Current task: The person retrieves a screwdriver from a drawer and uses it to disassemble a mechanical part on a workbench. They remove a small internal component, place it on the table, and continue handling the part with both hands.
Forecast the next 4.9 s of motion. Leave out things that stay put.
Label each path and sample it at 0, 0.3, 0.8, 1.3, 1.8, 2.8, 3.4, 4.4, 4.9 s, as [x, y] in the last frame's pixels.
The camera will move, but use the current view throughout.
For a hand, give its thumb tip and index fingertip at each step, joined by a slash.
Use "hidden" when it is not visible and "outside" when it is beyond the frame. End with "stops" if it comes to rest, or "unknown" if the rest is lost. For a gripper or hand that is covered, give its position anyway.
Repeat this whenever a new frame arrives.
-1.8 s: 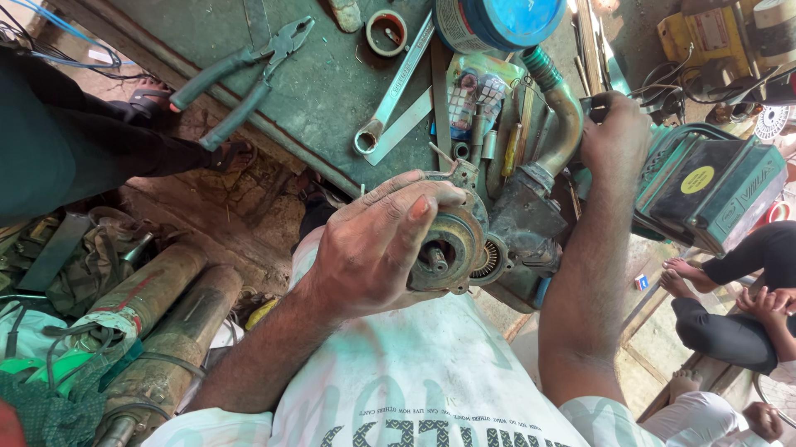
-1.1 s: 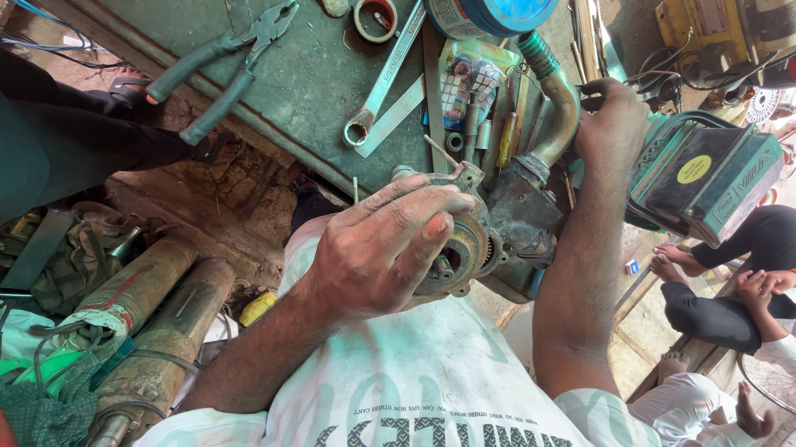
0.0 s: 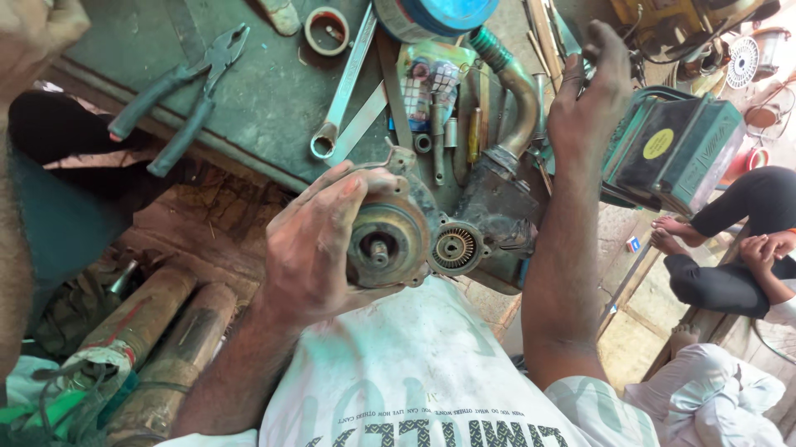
round metal pump motor housing with central shaft: [386, 241] [373, 246] [360, 245] [358, 235] [311, 207] [408, 193] [430, 168] [329, 96] [326, 72]
left hand: [428, 274]/[357, 177] [419, 280]/[350, 190] [406, 280]/[336, 188] [398, 277]/[326, 188] [376, 254]/[273, 150] [420, 234]/[412, 139] [440, 205]/[442, 106] [346, 122]/[305, 23] [308, 66]/[301, 36]
right hand: [574, 61]/[592, 29] [511, 101]/[522, 75] [419, 175]/[425, 149] [404, 224]/[385, 183] [377, 236]/[372, 178] [464, 218]/[477, 175] [530, 137]/[555, 96] unknown

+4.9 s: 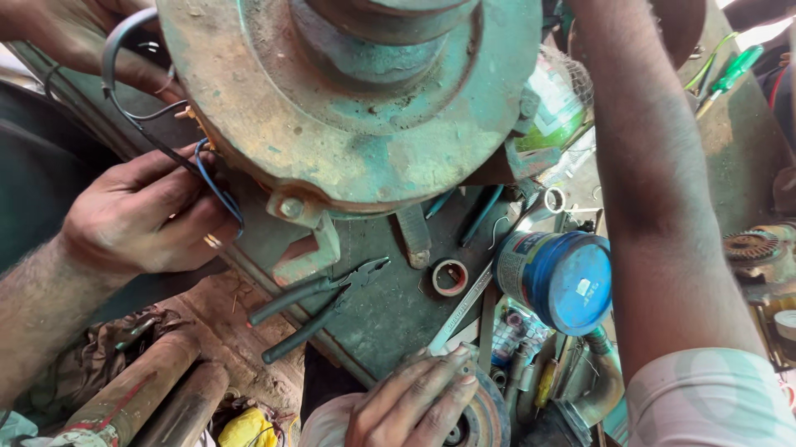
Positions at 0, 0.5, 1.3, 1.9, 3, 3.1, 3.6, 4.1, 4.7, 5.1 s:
round metal pump motor housing with central shaft: [473, 416] outside outside outside outside outside outside outside outside outside
left hand: [453, 389]/[459, 373] outside outside outside outside outside outside outside outside outside

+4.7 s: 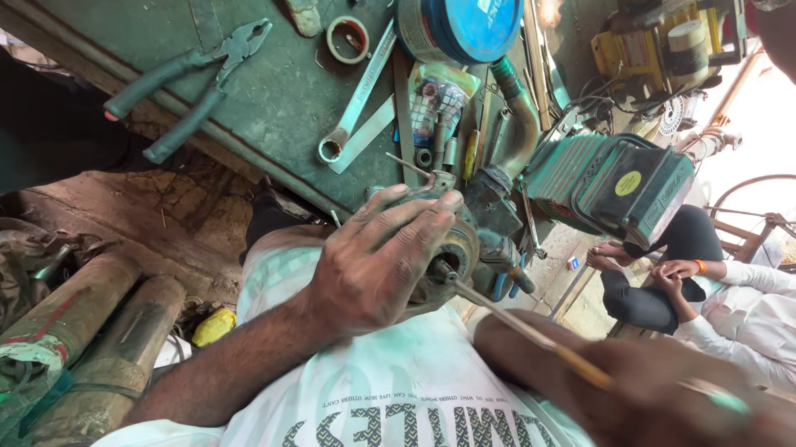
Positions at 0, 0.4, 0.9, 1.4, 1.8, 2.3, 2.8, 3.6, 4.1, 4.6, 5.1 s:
round metal pump motor housing with central shaft: [445, 252] [454, 264] [459, 256] [454, 272] [451, 267] [436, 276] [436, 275] [442, 271] [437, 279] [426, 276] [439, 274]
long screwdriver with green handle and orange sleeve: [575, 361] [564, 347] [569, 360] [568, 354] [540, 357] [581, 388] [540, 396] [524, 368] [584, 384] [553, 401] [530, 384]
left hand: [430, 246]/[445, 209] [440, 256]/[451, 221] [449, 265]/[464, 229] [438, 262]/[446, 241] [447, 261]/[428, 264] [431, 277]/[411, 276] [420, 269]/[406, 275] [440, 264]/[423, 260] [426, 273]/[408, 280] [448, 306]/[404, 279] [444, 292]/[414, 279]
right hand: [564, 340]/[617, 363] [615, 357]/[591, 321] [592, 352]/[601, 384] [635, 353]/[610, 323] [565, 363]/[576, 389] outside outside outside outside outside outside

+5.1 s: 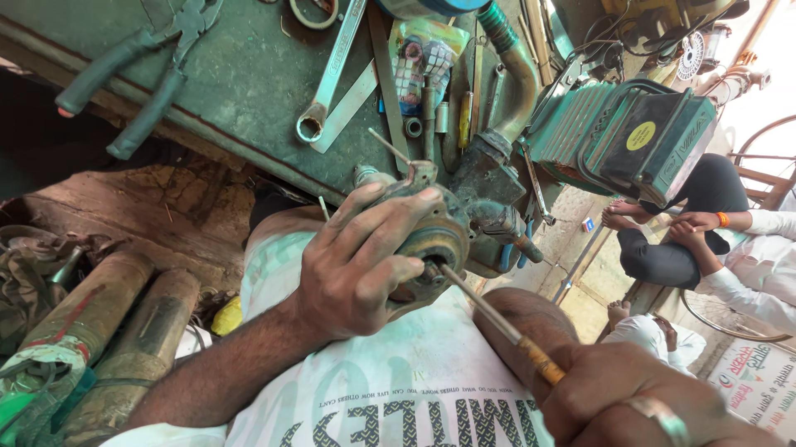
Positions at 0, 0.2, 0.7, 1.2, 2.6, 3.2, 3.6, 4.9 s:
round metal pump motor housing with central shaft: [429, 248] [430, 240] [438, 225] [436, 221] [427, 229] [413, 258] [414, 246] [412, 252]
long screwdriver with green handle and orange sleeve: [537, 358] [553, 342] [566, 318] [543, 319] [566, 330] [551, 342] [553, 330] [563, 321]
left hand: [438, 267]/[401, 256] [437, 251]/[404, 243] [466, 255]/[415, 225] [448, 243]/[407, 226] [423, 228]/[403, 230] [442, 278]/[387, 252] [416, 241]/[387, 240] [409, 239]/[389, 235]
right hand: [626, 435]/outside [538, 414]/outside [597, 342]/[581, 326] [542, 346]/[583, 361] [597, 365]/[610, 369] outside [706, 433]/[689, 420] [638, 370]/[658, 417]

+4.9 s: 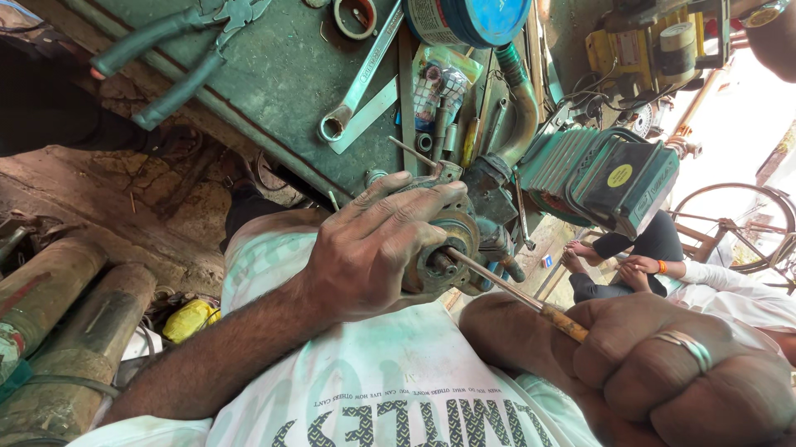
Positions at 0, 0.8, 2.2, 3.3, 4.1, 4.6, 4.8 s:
round metal pump motor housing with central shaft: [439, 246] [412, 230] [465, 226] [446, 226] [448, 225] [451, 227] [452, 231]
long screwdriver with green handle and orange sleeve: [562, 323] [547, 287] [574, 284] [606, 320] [582, 293] [562, 277] [622, 314]
left hand: [434, 235]/[422, 227] [442, 264]/[386, 210] [473, 222]/[481, 186] [458, 266]/[460, 169] [461, 257]/[462, 176] [463, 266]/[472, 182] [464, 265]/[469, 184]
right hand: [630, 365]/[642, 410] [679, 359]/[664, 380] [750, 416]/[767, 386] [725, 415]/[712, 410] [679, 380]/[700, 383] [684, 372]/[696, 375] [711, 394]/[720, 389]

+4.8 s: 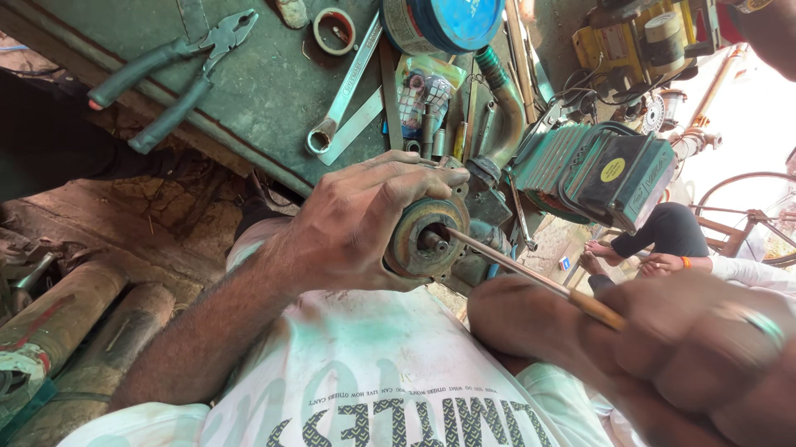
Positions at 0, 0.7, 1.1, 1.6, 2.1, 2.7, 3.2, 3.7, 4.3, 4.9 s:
round metal pump motor housing with central shaft: [428, 233] [416, 245] [400, 240] [378, 187] [403, 209] [416, 231] [432, 244] [418, 249] [399, 246] [405, 244]
long screwdriver with green handle and orange sleeve: [592, 308] [649, 336] [611, 297] [552, 228] [556, 234] [559, 295] [563, 238] [477, 185] [459, 177] [535, 334]
left hand: [446, 267]/[437, 186] [422, 228]/[418, 206] [399, 255]/[387, 241] [395, 209]/[374, 174] [414, 241]/[404, 208] [425, 270]/[419, 212] [434, 279]/[438, 203] [426, 286]/[414, 191] [411, 291]/[390, 179] [426, 285]/[395, 177]
right hand: [675, 386]/[697, 382] [743, 392]/[731, 394] [725, 374]/[698, 370] [631, 233]/[609, 244] [645, 255]/[626, 253] [661, 367]/[628, 323] [524, 294]/[536, 304] [452, 253]/[448, 233] [460, 217]/[467, 201] [613, 394]/[599, 355]

